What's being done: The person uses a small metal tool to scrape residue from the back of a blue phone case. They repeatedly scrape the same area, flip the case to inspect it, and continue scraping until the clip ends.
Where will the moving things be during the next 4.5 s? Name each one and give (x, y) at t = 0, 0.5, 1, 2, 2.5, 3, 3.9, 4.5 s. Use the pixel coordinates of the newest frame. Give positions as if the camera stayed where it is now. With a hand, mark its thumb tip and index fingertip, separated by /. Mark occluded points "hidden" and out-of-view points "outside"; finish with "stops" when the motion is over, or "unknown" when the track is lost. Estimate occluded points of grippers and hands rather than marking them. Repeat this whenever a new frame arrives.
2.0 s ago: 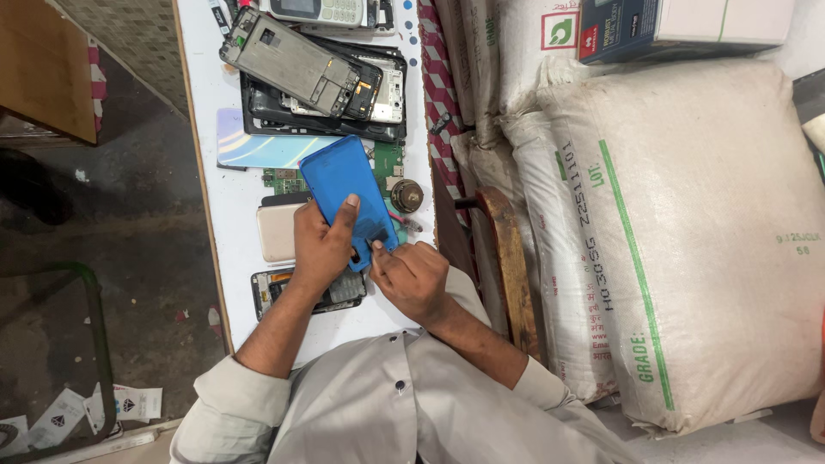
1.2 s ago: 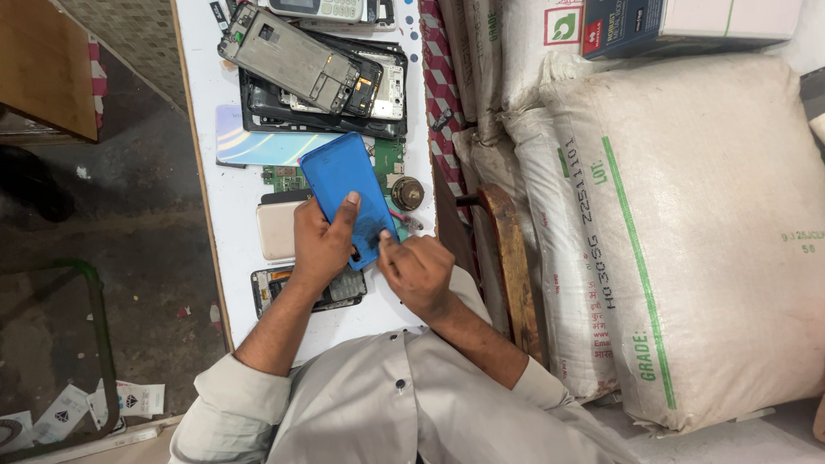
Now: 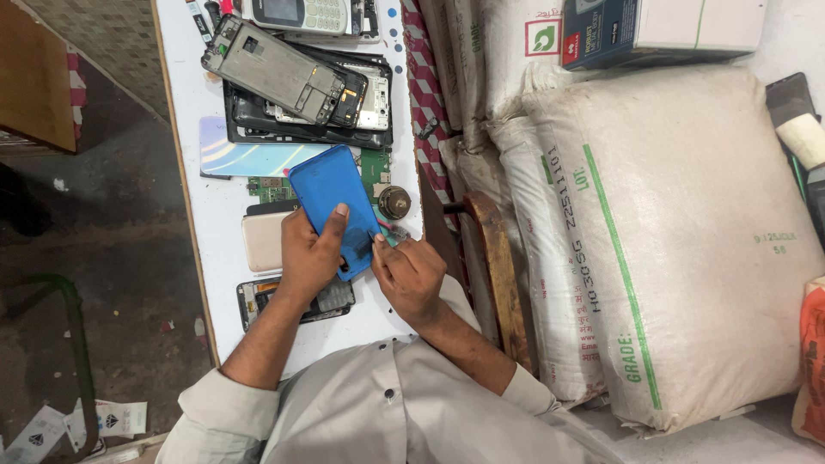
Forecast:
small metal scraping tool: (383, 256) (381, 256) (381, 258) (369, 267) (375, 254) (381, 249) (386, 249) (378, 249)
left hand: (348, 197)/(348, 222) (341, 193)/(343, 215) (336, 194)/(341, 215) (338, 187)/(345, 204) (337, 178)/(347, 193) (340, 181)/(346, 192) (365, 195)/(372, 208) (356, 192)/(360, 203)
right hand: (370, 239)/(374, 245) (369, 244)/(373, 240) (371, 243)/(371, 241) (363, 255)/(360, 252) (363, 239)/(369, 244) (367, 237)/(368, 229) (370, 237)/(371, 226) (362, 238)/(362, 225)

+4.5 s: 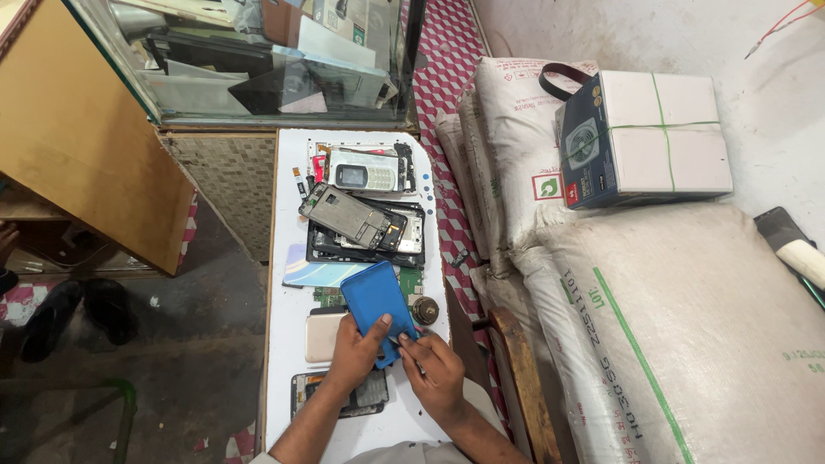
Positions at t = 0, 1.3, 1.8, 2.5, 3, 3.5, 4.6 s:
left hand: (395, 303)/(398, 313) (390, 305)/(402, 316) (385, 316)/(387, 336) (387, 314)/(389, 334) (387, 316)/(390, 335) (388, 317)/(390, 336) (389, 322)/(389, 345)
right hand: (397, 345)/(398, 332) (402, 350)/(402, 337) (403, 355)/(403, 347) (408, 349)/(410, 346) (409, 348)/(413, 347) (410, 348)/(412, 347) (401, 357)/(404, 352)

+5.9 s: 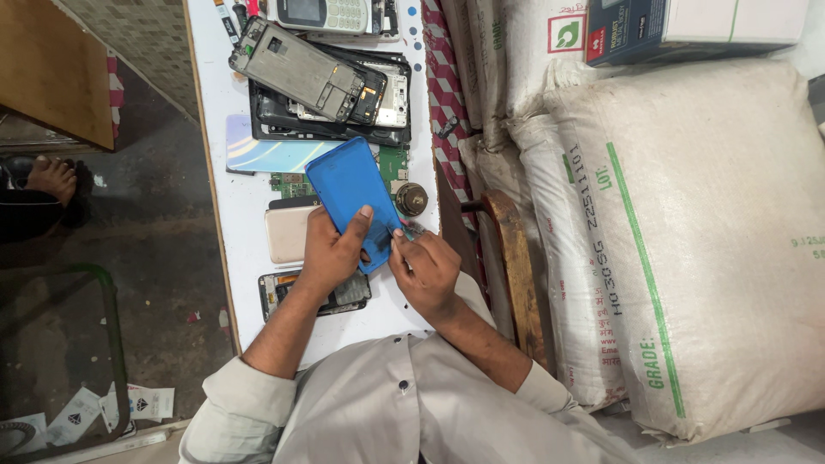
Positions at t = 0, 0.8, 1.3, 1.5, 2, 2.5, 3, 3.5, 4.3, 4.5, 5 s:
right hand: (393, 240)/(394, 234) (392, 243)/(394, 237) (388, 251)/(385, 240) (394, 242)/(393, 237) (388, 249)/(390, 242) (393, 244)/(394, 240) (387, 250)/(389, 246) (380, 255)/(378, 245) (382, 245)/(385, 233) (385, 247)/(386, 239) (379, 252)/(379, 242)

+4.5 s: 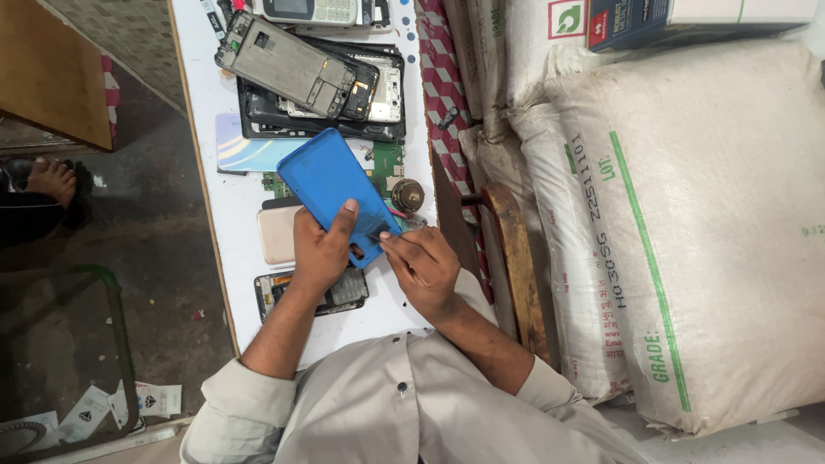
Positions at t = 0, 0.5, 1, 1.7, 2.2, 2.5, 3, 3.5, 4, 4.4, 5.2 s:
left hand: (353, 200)/(359, 223) (357, 190)/(366, 210) (362, 185)/(371, 205) (366, 182)/(375, 200) (368, 185)/(377, 206) (370, 183)/(376, 203) (370, 183)/(376, 201) (365, 192)/(374, 214) (364, 196)/(369, 217) stops

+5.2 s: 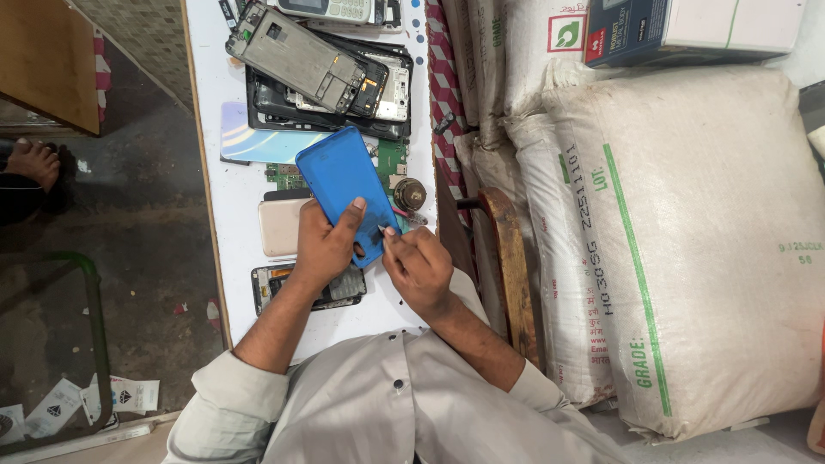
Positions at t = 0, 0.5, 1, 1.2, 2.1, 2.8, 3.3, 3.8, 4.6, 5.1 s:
small metal scraping tool: (393, 249) (396, 248) (401, 246) (391, 251) (391, 254) (393, 247) (412, 246) (452, 218) stops
right hand: (384, 237)/(385, 233) (386, 235)/(390, 235) (389, 236)/(391, 232) (380, 238)/(386, 242) (383, 241)/(383, 234) (383, 236)/(388, 237) (400, 234)/(404, 227) (453, 196)/(448, 202) (440, 195)/(437, 205) (449, 213)/(447, 208)

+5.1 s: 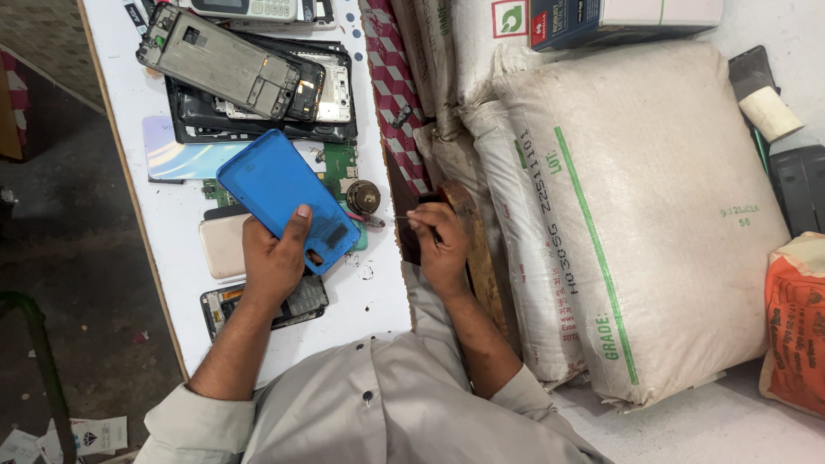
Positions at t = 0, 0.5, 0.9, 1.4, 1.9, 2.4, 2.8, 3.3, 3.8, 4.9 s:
blue phone case: (289, 201) (290, 201) (304, 200) stops
small metal scraping tool: (411, 219) (410, 221) (429, 220) (417, 226) (412, 232) (406, 235) (409, 237) (413, 239) (406, 242) (405, 245)
left hand: (310, 196)/(316, 224) (311, 194)/(320, 216) (320, 182)/(332, 203) (322, 176)/(333, 201) stops
right hand: (408, 211)/(406, 206) (413, 214)/(402, 207) (424, 214)/(420, 205) (419, 224)/(408, 216) (400, 224)/(395, 228) (401, 226)/(395, 231) (397, 227)/(395, 235) (401, 230)/(403, 239) (393, 234)/(397, 245) (396, 239)/(402, 251)

